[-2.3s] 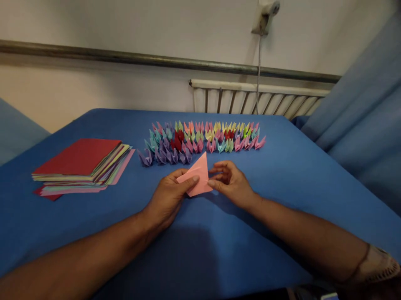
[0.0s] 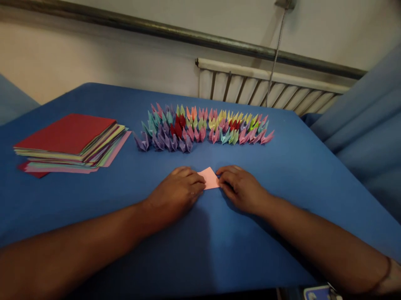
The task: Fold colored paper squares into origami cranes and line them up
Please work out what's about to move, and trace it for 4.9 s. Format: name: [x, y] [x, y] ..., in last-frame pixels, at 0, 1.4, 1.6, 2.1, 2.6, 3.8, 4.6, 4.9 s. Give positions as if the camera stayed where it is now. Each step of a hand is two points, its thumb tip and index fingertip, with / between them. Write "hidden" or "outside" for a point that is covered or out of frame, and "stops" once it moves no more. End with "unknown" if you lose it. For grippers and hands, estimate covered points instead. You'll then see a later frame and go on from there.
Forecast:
pink folded origami paper: [209, 178] [207, 182] [205, 181] [204, 180] [210, 172] [213, 167] stops
left hand: [203, 193]/[207, 190] [199, 194]/[200, 192] [202, 196]/[201, 194] [195, 187]/[195, 187] [204, 177]/[200, 178] [207, 173]/[214, 167] [209, 173]/[211, 174] [208, 172]/[209, 173]
right hand: [221, 184]/[217, 185] [215, 195]/[209, 184] [212, 192]/[211, 192] [210, 183]/[213, 184] [213, 174]/[208, 166] [221, 171]/[213, 163] [218, 174]/[213, 168] [217, 174]/[213, 169]

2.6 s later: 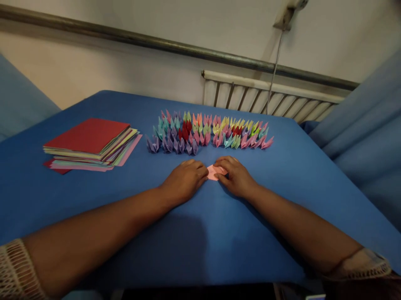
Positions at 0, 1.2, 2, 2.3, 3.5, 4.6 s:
left hand: [208, 177]/[205, 178] [212, 174]/[217, 169] [213, 174]/[215, 175] [212, 172]/[213, 174] [208, 176]/[215, 170] [212, 179]/[219, 169]
right hand: [217, 175]/[212, 167] [224, 173]/[217, 165] [221, 175]/[216, 170] [220, 175]/[216, 170] [223, 173]/[215, 166] [226, 174]/[219, 167]

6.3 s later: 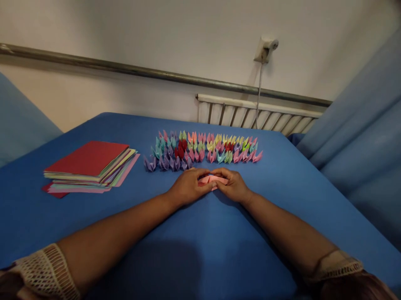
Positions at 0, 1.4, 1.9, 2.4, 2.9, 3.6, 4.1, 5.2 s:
pink folded origami paper: [214, 180] [214, 171] [213, 169] [212, 166] [215, 170] [216, 174] [216, 175] [218, 170]
left hand: [214, 185]/[213, 176] [218, 178]/[215, 167] [212, 164]/[212, 167] [209, 163]/[210, 167] [214, 165]/[214, 170] [220, 170]/[217, 170] [217, 168]/[217, 173] [216, 165]/[216, 171]
right hand: [214, 182]/[210, 175] [219, 167]/[220, 173] [224, 168]/[220, 170] [222, 177]/[217, 168] [219, 175]/[218, 168] [218, 170]/[222, 173] [222, 167]/[224, 175] [222, 166]/[224, 173]

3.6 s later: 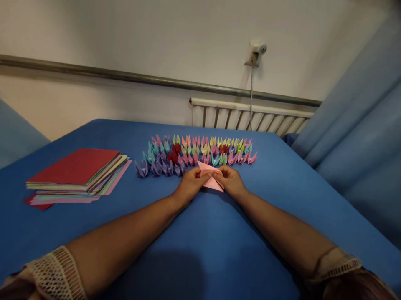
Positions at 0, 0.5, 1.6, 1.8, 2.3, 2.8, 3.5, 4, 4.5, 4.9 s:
right hand: [212, 174]/[217, 176] [217, 170]/[219, 179] [217, 169]/[219, 176] [213, 172]/[218, 179] [213, 173]/[217, 181] [212, 174]/[217, 184] [213, 184]/[210, 182] [214, 181]/[210, 179] [212, 179]/[216, 183] [214, 176]/[219, 182]

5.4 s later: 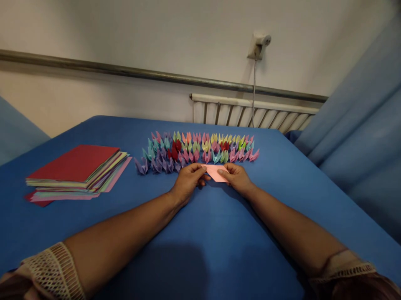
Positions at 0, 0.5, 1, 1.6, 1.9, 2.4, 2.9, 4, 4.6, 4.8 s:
left hand: [208, 167]/[208, 170] [203, 163]/[208, 168] [205, 164]/[206, 170] [209, 166]/[208, 174] [209, 175]/[207, 175] [205, 178]/[206, 178] [210, 181]/[210, 184] [206, 182]/[213, 182] [208, 178]/[212, 172] [208, 178]/[211, 173]
right hand: [218, 170]/[223, 177] [219, 171]/[222, 176] [218, 174]/[221, 179] [216, 172]/[221, 178] [216, 173]/[217, 170] [212, 186]/[213, 181] [216, 179]/[217, 181] [223, 175]/[221, 177] [216, 179]/[212, 171] [215, 179]/[212, 172]

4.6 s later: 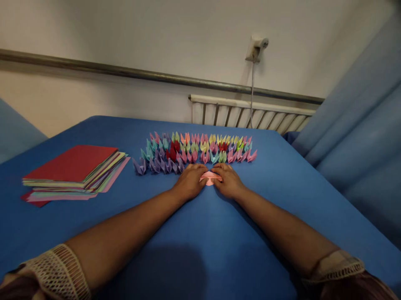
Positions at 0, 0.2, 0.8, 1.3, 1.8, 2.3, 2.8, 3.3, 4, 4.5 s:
left hand: [206, 179]/[210, 173] [206, 179]/[210, 174] [206, 177]/[208, 176] [203, 177]/[209, 178] [206, 179]/[210, 178] [208, 184]/[208, 185] [209, 181]/[209, 182] [205, 176]/[209, 177] [207, 177]/[210, 173] [208, 175]/[208, 176]
right hand: [214, 180]/[210, 171] [214, 180]/[210, 173] [213, 175]/[211, 176] [214, 177]/[211, 179] [212, 178]/[211, 178] [211, 182]/[211, 179] [212, 180]/[211, 180] [215, 175]/[213, 177] stops

